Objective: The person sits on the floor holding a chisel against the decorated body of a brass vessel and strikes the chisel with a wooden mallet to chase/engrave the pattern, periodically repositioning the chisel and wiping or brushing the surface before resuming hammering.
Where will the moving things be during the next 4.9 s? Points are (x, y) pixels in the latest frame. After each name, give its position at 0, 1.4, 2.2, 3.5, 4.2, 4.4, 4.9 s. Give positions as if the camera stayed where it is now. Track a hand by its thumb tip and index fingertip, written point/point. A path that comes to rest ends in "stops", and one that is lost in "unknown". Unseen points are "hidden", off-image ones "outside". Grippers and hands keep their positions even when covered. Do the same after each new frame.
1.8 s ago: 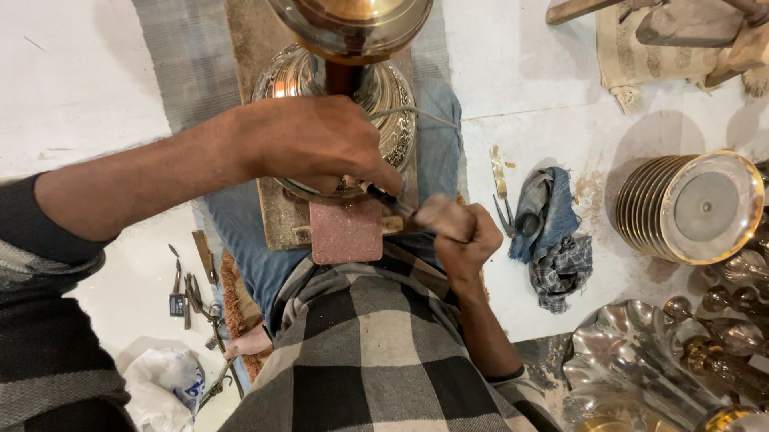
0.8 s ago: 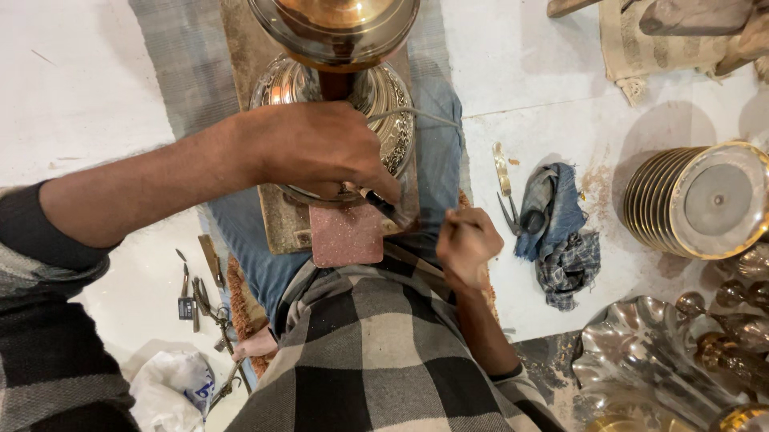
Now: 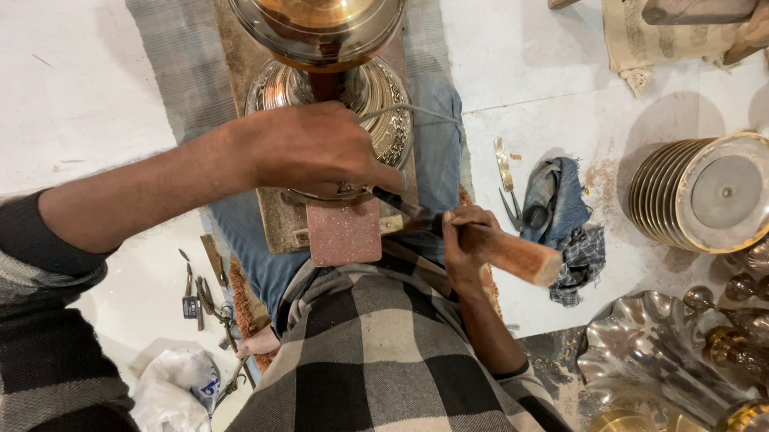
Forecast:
long wooden mallet: (500, 248) (480, 240) (398, 150) (302, 155) (259, 94) (244, 132) (242, 106)
small metal chisel: (390, 200) (387, 158) (329, 162) hidden (330, 167) (317, 181) hidden
left hand: (364, 178)/(407, 181) (350, 154)/(413, 159) (314, 168)/(322, 147) (322, 190)/(319, 160) (318, 171)/(312, 143) (322, 179)/(318, 153) (324, 190)/(317, 150)
right hand: (438, 195)/(452, 197) (427, 211)/(439, 212) (448, 216)/(450, 180) (429, 154)/(421, 113) (409, 135)/(403, 100) (399, 134)/(399, 101) (406, 143)/(402, 111)

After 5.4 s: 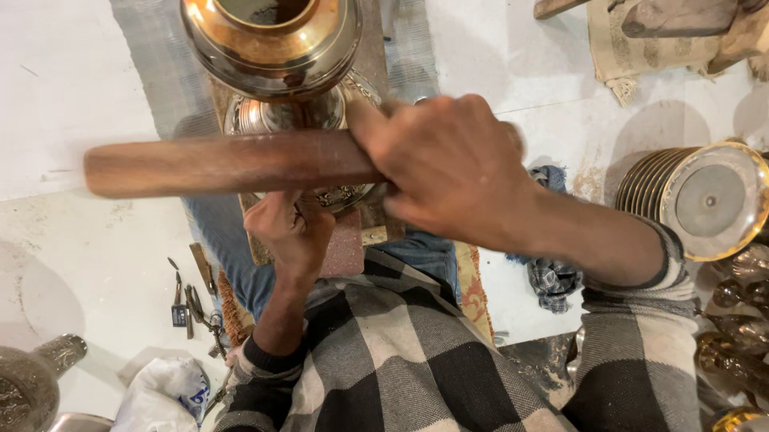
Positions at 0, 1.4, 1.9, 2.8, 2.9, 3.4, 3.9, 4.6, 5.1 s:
long wooden mallet: (282, 162) (244, 182) (282, 139) (241, 126) (254, 147) (282, 146) (242, 129) (284, 134) (266, 115)
left hand: (302, 190)/(300, 155) (304, 183)/(296, 171) (298, 173)/(297, 152) (307, 182)/(276, 148) (317, 186)/(288, 152) (308, 182)/(285, 143) (307, 176)/(284, 142) (304, 172)/(297, 143) (305, 176)/(317, 140)
right hand: (384, 164)/(380, 127) (362, 236)/(344, 199) (425, 148)/(417, 126) (383, 178)/(374, 132) (408, 173)/(400, 133) (410, 163)/(387, 121) (403, 162)/(380, 118) (437, 166)/(419, 132) (438, 195)/(421, 146)

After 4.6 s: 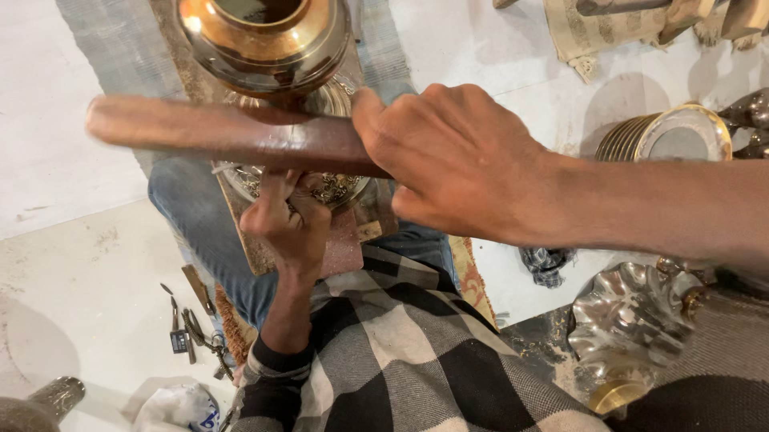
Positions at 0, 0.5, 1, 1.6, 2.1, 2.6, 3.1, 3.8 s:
long wooden mallet: (270, 139) (251, 122) (233, 114) (248, 149) (223, 145) (225, 129) (271, 146) (233, 135)
left hand: (292, 179)/(282, 150) (293, 182)/(302, 144) (297, 179)/(291, 148) (296, 180)/(284, 151) (295, 181)/(277, 150) (306, 180)/(288, 155) (299, 177)/(284, 144) (302, 176)/(287, 139)
right hand: (423, 154)/(402, 123) (428, 182)/(406, 136) (421, 147)/(409, 117) (421, 166)/(391, 121) (397, 167)/(378, 119) (400, 162)/(379, 117) (423, 155)/(398, 124) (419, 159)/(394, 113)

